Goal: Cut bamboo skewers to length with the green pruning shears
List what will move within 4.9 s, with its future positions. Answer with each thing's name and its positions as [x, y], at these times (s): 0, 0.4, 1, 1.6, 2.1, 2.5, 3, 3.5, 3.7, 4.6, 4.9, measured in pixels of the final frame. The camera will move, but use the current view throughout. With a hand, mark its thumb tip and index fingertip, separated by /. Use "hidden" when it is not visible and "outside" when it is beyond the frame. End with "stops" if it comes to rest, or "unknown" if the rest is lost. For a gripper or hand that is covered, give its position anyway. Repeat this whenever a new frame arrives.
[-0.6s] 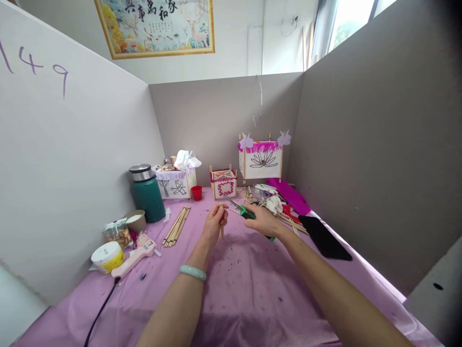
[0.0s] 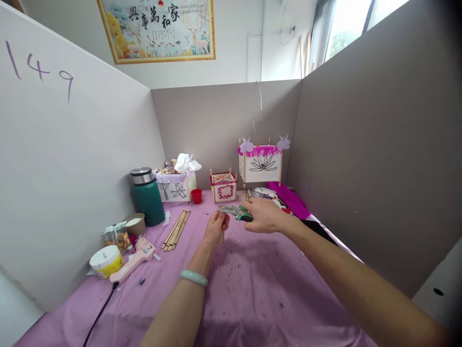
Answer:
green pruning shears: [243, 213] [241, 212] [240, 211] [240, 212] [244, 210] [249, 226] [256, 233] stops
small bunch of bamboo skewers: [222, 227] [223, 227] [221, 226] [222, 226] [222, 226] [222, 225] [220, 223] [223, 223] [216, 214] [220, 223] [221, 224]
left hand: [226, 210]/[225, 217] [227, 210]/[225, 218] [226, 210]/[224, 219] [226, 211]/[225, 220] [225, 210]/[229, 213] [224, 210]/[229, 212] [214, 206]/[218, 205] [206, 212]/[204, 213] [219, 212]/[220, 214] [223, 219]/[223, 217] [225, 223]/[226, 220]
right hand: [247, 225]/[246, 214] [245, 224]/[243, 211] [245, 222]/[242, 209] [248, 220]/[243, 210] [246, 218]/[243, 211] [245, 231]/[250, 219] [221, 227]/[222, 233] [226, 227]/[227, 231] [217, 219]/[218, 231] [227, 225]/[223, 225] [226, 236]/[224, 239]

